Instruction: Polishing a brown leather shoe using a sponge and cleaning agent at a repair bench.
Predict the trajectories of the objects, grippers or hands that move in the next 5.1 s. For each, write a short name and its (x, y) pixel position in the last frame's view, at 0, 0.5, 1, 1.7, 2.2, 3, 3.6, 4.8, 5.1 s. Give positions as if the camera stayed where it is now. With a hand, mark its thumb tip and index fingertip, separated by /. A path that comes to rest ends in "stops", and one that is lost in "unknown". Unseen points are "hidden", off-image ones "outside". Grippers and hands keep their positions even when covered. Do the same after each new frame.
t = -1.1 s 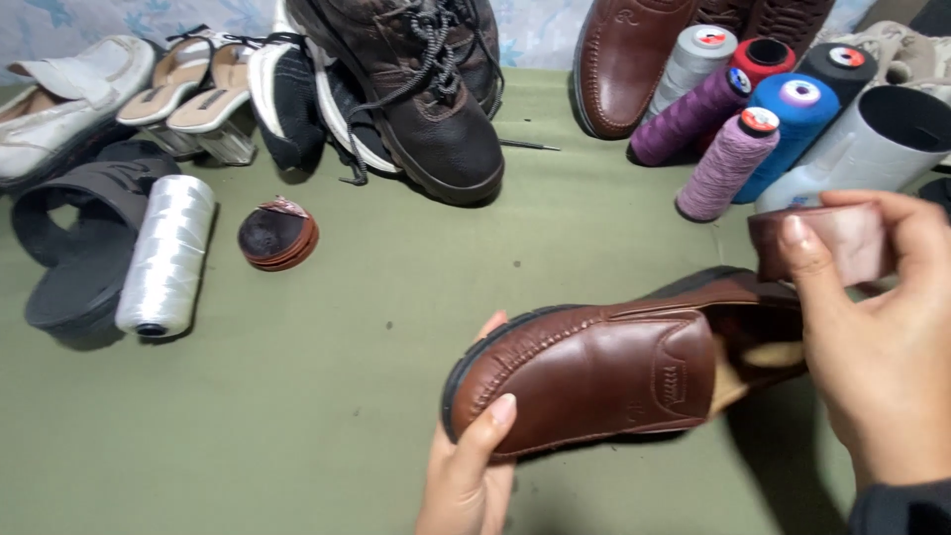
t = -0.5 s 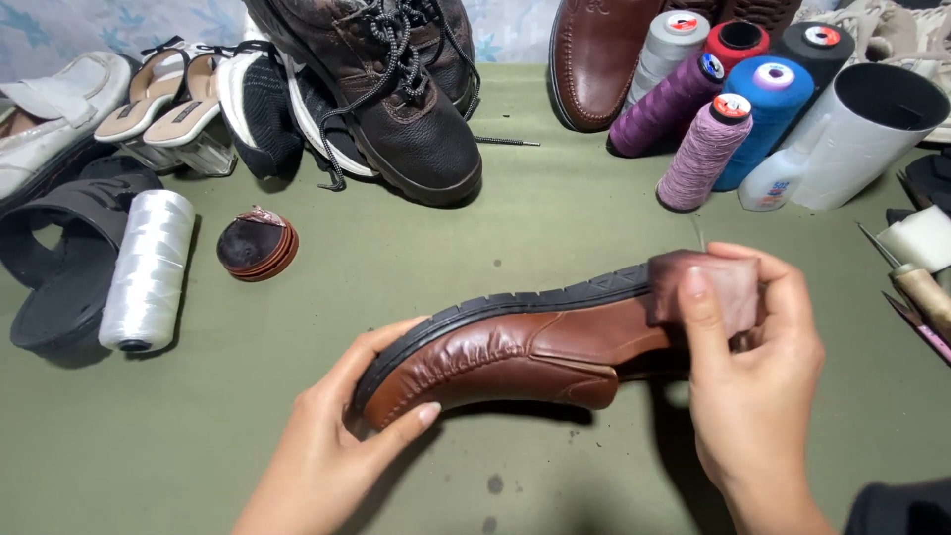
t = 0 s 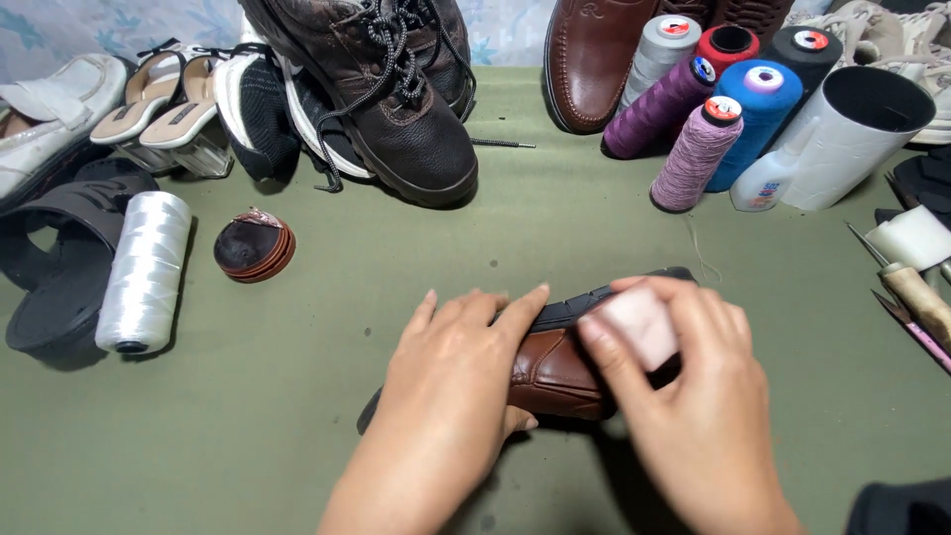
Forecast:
brown leather loafer: (553, 364) (570, 348) (534, 349) (579, 347) (611, 343) (677, 333) (673, 337) (587, 326) (526, 326)
polish-stained white sponge: (636, 327) (760, 302) (565, 358) (743, 286) (808, 279) (919, 347) (931, 368) (800, 294) (720, 323)
left hand: (523, 433)/(539, 292) (529, 415)/(537, 293) (520, 409)/(539, 308) (516, 424)/(527, 302) (609, 444)/(603, 258) (656, 345)/(645, 196) (582, 325)/(617, 211) (673, 341)/(531, 202) (626, 335)/(467, 208)
right hand: (590, 332)/(614, 300) (719, 297)/(756, 279) (527, 355)/(548, 310) (754, 271)/(743, 286) (824, 263)/(804, 302) outside/(858, 298) (922, 372)/(835, 299) (575, 388)/(670, 246) (629, 394)/(715, 250)

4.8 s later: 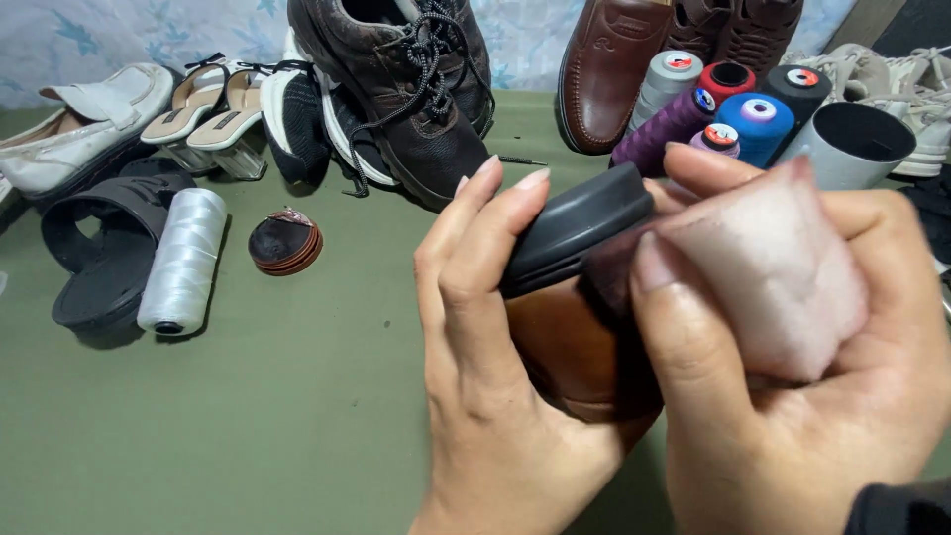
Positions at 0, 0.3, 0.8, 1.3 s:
brown leather loafer: (572, 297) (523, 290) (483, 299) (436, 372)
polish-stained white sponge: (743, 275) (680, 297) (629, 326) (575, 331)
left hand: (643, 314)/(529, 194) (600, 297)/(478, 197) (524, 321)/(448, 233) (536, 377)/(347, 281)
right hand: (563, 356)/(643, 239) (606, 355)/(677, 240) (542, 347)/(601, 234) (508, 336)/(546, 233)

